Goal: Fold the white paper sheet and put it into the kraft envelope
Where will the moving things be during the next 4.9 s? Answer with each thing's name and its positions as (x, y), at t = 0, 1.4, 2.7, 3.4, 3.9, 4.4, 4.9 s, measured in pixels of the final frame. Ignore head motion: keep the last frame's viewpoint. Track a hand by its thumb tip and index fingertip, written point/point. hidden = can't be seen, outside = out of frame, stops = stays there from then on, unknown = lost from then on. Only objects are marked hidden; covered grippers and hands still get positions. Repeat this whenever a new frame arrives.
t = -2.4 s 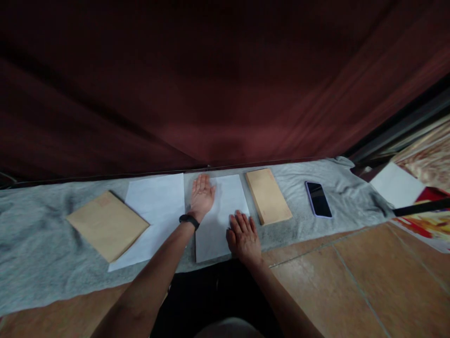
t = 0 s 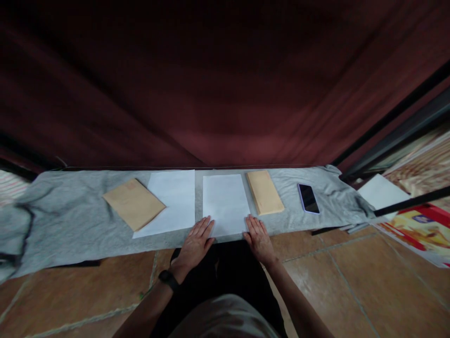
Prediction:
white paper sheet: (226, 204) (225, 216) (224, 210) stops
left hand: (212, 238)/(214, 223) (202, 235)/(206, 232) (204, 219)/(202, 222) (204, 216)/(201, 209) (205, 211)/(205, 208) stops
right hand: (246, 234)/(246, 219) (251, 233)/(245, 228) (245, 214)/(248, 217) (244, 212)/(249, 213) (244, 208)/(250, 210) (243, 210)/(248, 205) (226, 215)/(229, 203)

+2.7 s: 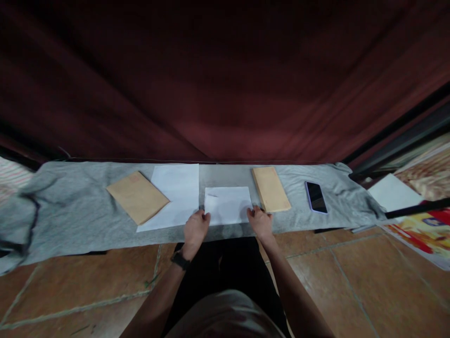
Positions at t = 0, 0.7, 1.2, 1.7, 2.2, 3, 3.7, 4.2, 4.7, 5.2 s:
left hand: (208, 215)/(206, 218) (208, 211)/(205, 204) (209, 206)/(209, 203) (209, 203)/(208, 200) (209, 204)/(209, 199) (228, 209)/(230, 197) (228, 208)/(228, 197) (222, 204)/(219, 192) (227, 200)/(226, 188) (225, 200)/(224, 188)
right hand: (250, 211)/(252, 214) (249, 208)/(254, 210) (249, 205)/(254, 207) (248, 207)/(253, 201) (230, 211)/(233, 199) (234, 208)/(234, 198) (230, 199)/(230, 190) (235, 199)/(237, 189) (235, 199)/(237, 189) (229, 199)/(229, 190)

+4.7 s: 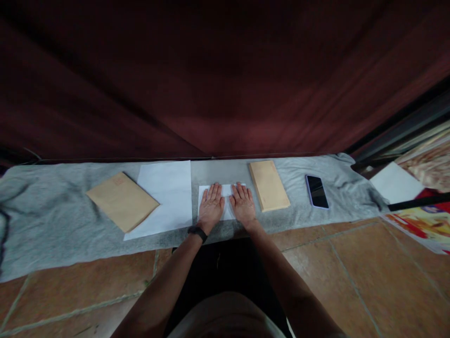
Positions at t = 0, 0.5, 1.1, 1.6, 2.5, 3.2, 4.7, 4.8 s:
left hand: (222, 199)/(221, 187) (220, 199)/(219, 187) (221, 199)/(219, 187) (221, 199)/(215, 186) (224, 207)/(217, 194) (218, 210)/(211, 196) (206, 219)/(200, 204) (207, 222)/(202, 206)
right hand: (231, 198)/(233, 187) (225, 199)/(225, 188) (228, 199)/(230, 188) (233, 199)/(237, 188) (234, 199)/(241, 187) (222, 201)/(223, 190) (238, 190)/(237, 193) unknown

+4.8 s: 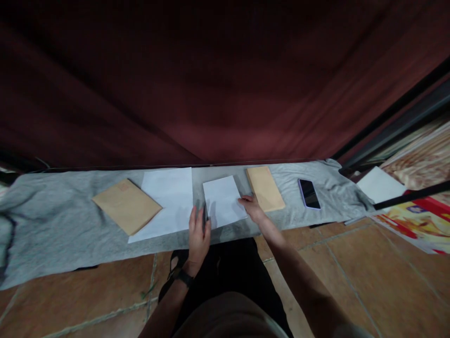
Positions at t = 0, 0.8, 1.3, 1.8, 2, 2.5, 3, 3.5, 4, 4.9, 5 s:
white paper sheet: (223, 198) (222, 205) (222, 205) (222, 205) (222, 205) (222, 205) (222, 205) (223, 205) (222, 206) (223, 211) (223, 211)
left hand: (208, 223)/(204, 208) (222, 214)/(220, 200) (228, 202)/(228, 190) (219, 208)/(215, 195) (219, 222)/(216, 208) (216, 228)/(215, 215) (214, 223)/(211, 212) (214, 223)/(209, 211) (213, 223)/(212, 213) (211, 232)/(215, 230) (212, 231)/(215, 230)

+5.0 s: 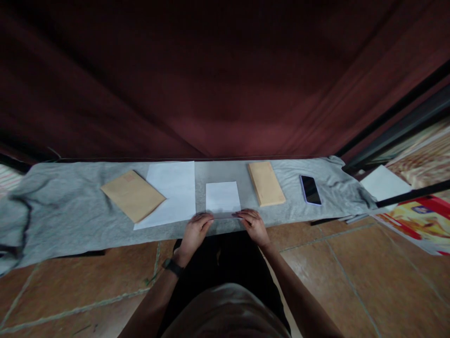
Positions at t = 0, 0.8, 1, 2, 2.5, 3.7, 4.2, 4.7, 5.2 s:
left hand: (212, 222)/(216, 221) (212, 216)/(213, 218) (211, 214)/(212, 217) (206, 224)/(219, 212) (204, 227)/(218, 212) (219, 194)/(213, 183) (222, 203)/(222, 190) (221, 203)/(222, 189) (221, 200)/(219, 188)
right hand: (241, 220)/(236, 216) (240, 212)/(240, 213) (240, 211)/(240, 212) (244, 215)/(236, 211) (229, 206)/(228, 195) (226, 207)/(227, 195) (223, 199)/(223, 189) (220, 192)/(220, 185) (230, 193)/(233, 183)

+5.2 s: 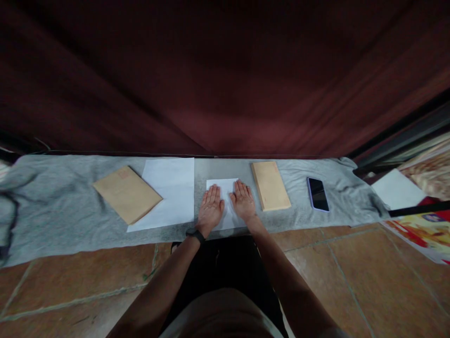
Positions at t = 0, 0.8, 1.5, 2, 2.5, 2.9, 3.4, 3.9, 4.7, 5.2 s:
left hand: (222, 202)/(219, 188) (222, 202)/(220, 188) (224, 221)/(221, 206) (238, 208)/(236, 195) (226, 194)/(223, 182) (221, 193)/(218, 181) (218, 192)/(213, 181) unknown
right hand: (232, 194)/(235, 183) (232, 214)/(236, 200) (236, 215)/(239, 201) (236, 216)/(238, 202) (235, 215)/(238, 201) (228, 201)/(229, 189) (231, 196)/(235, 185) (236, 191)/(238, 184) (247, 205)/(239, 203) (229, 218)/(231, 204)

